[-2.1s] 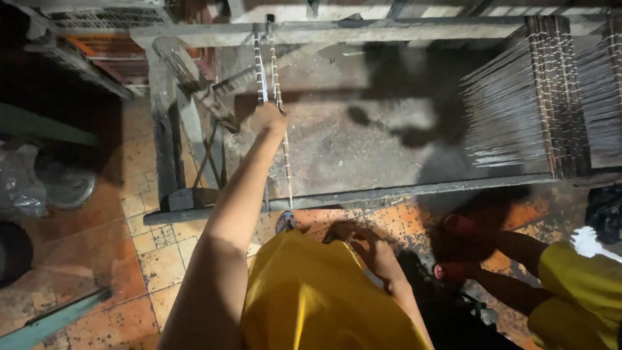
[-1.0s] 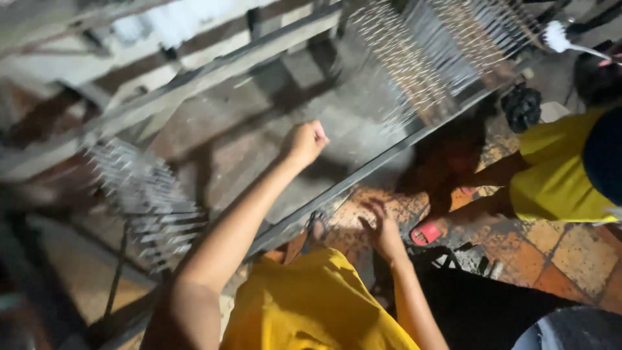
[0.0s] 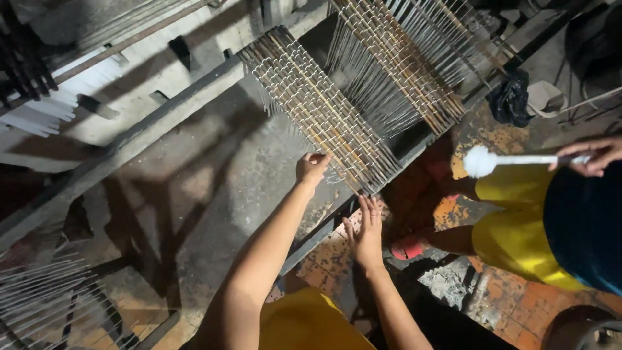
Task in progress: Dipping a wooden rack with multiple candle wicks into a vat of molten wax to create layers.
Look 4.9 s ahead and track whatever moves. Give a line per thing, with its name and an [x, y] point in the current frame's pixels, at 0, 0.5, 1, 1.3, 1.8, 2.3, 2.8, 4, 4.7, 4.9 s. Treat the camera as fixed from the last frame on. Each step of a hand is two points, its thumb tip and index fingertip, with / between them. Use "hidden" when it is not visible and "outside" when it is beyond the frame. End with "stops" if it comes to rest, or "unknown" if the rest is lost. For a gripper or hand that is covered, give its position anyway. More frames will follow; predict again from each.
wooden rod with hanging wicks: [300, 124] [239, 167] outside outside outside outside outside outside outside outside
left hand: [333, 156]/[324, 158] [254, 200]/[250, 195] outside outside outside outside outside outside outside outside
right hand: [342, 220]/[359, 196] [322, 266]/[333, 243] outside outside outside outside outside outside outside outside

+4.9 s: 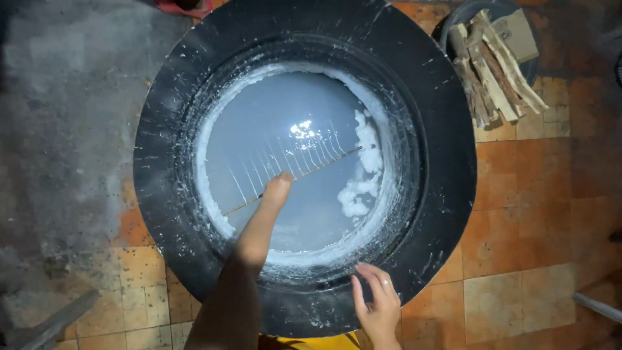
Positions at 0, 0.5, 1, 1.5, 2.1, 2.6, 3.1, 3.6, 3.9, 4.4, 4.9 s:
wooden rod with hanging wicks: [293, 181] [294, 180] [292, 164] [331, 184] outside outside [360, 287] [301, 130] [295, 164] [293, 170] [293, 138]
left hand: [279, 186]/[286, 182] [280, 187]/[287, 181] [276, 172]/[284, 172] [305, 185]/[304, 185] outside outside [326, 288]/[327, 296] [278, 136]/[282, 133] [279, 171]/[287, 164] [279, 176]/[287, 169] [274, 146]/[285, 139]
right hand: [355, 278]/[356, 269] [360, 281]/[358, 277] [362, 287]/[358, 284] [380, 280]/[386, 266] [446, 285]/[463, 261] [393, 252]/[401, 228] [354, 263]/[354, 245] [364, 274]/[356, 267] [366, 275]/[375, 296] [374, 272]/[374, 245] [362, 275]/[363, 275]

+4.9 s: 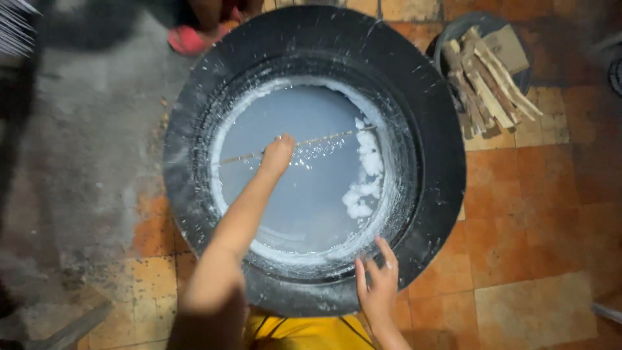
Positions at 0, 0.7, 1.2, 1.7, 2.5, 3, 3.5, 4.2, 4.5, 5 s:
wooden rod with hanging wicks: [295, 145] [335, 190] [343, 278] [342, 281] [300, 153] [296, 178] [296, 180] [311, 180] [339, 242] [346, 287]
left hand: [278, 153]/[288, 146] [316, 191]/[313, 195] [332, 287]/[326, 294] [344, 307]/[333, 296] [297, 157]/[293, 155] [283, 181]/[290, 180] [284, 183]/[290, 181] [305, 177]/[303, 180] [326, 232]/[323, 229] [338, 286]/[336, 279]
right hand: [359, 261]/[360, 261] [434, 222]/[439, 197] [436, 277]/[449, 267] [435, 281]/[454, 269] [371, 267]/[378, 249] [363, 260]/[362, 252] [369, 260]/[372, 272] [379, 262]/[383, 257] [471, 256]/[474, 234] [505, 285]/[503, 273]

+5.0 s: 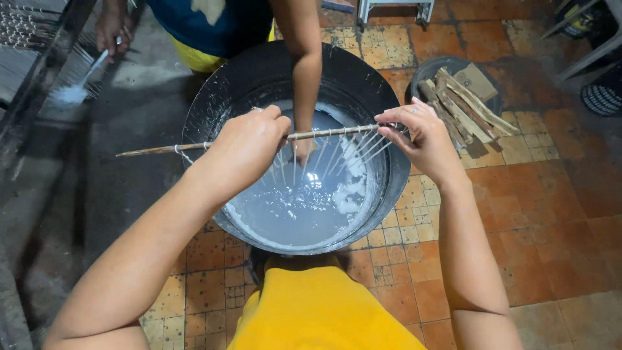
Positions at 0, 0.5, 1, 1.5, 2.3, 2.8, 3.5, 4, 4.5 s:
wooden rod with hanging wicks: [284, 137] [284, 141] [285, 144] [290, 145] [290, 164] [290, 184] [293, 146] [294, 140] [297, 144]
left hand: [280, 140]/[280, 138] [281, 146]/[282, 141] [285, 146]/[283, 142] [287, 145]/[286, 144] [279, 171]/[284, 167] [279, 187]/[285, 184] [279, 146]/[279, 148] [286, 143]/[284, 139] [285, 150]/[279, 147]
right hand: [379, 130]/[376, 122] [369, 136]/[365, 128] [393, 131]/[392, 121] [404, 129]/[407, 108] [333, 205]/[341, 184] [331, 199]/[331, 192] [335, 199]/[341, 185] [345, 139]/[340, 130] [351, 142]/[346, 135]

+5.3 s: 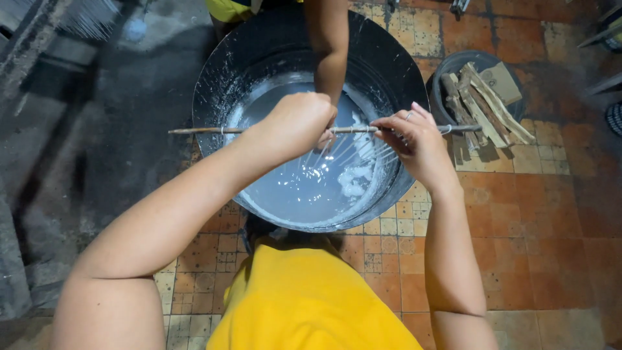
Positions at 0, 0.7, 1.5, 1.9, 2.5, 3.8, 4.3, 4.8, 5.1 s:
wooden rod with hanging wicks: [325, 129] [309, 127] [295, 156] [293, 155] [295, 103] [319, 127] [326, 135] [302, 122] [296, 139]
left hand: [333, 136]/[318, 127] [308, 130]/[307, 126] [287, 159]/[293, 157] [282, 157]/[288, 155] [293, 100]/[293, 102] [334, 133]/[325, 124] [331, 142]/[318, 133] [298, 118]/[299, 121] [291, 138]/[292, 141]
right hand: [376, 134]/[373, 126] [351, 168]/[348, 156] [327, 176]/[325, 172] [323, 184]/[322, 180] [345, 154]/[345, 139] [371, 132]/[368, 126] [370, 139]/[366, 133] [351, 163]/[347, 150] [336, 171]/[346, 176]

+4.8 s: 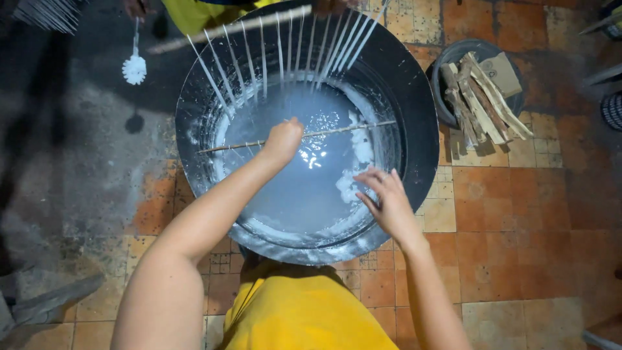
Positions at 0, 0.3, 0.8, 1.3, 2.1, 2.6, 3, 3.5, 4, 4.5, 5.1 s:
wooden rod with hanging wicks: [298, 137] [291, 148] [291, 166] [294, 149] [324, 116] [323, 144] [326, 136] [298, 119] [293, 166] [288, 145] [307, 85]
left hand: [294, 133]/[295, 137] [286, 147]/[287, 150] [280, 167]/[286, 162] [281, 155]/[288, 151] [313, 123]/[315, 115] [322, 149]/[323, 143] [320, 138]/[318, 129] [296, 117]/[297, 118] [290, 167]/[296, 164] [290, 144]/[295, 144] [305, 77]/[310, 81]
right hand: [356, 197]/[351, 183] [338, 200]/[348, 205] [336, 200]/[330, 196] [340, 205]/[335, 202] [428, 133]/[430, 112] [443, 147]/[444, 136] [437, 152]/[441, 137] [361, 190]/[358, 177] [333, 199]/[336, 200] [333, 205]/[333, 205] [339, 231]/[339, 229]

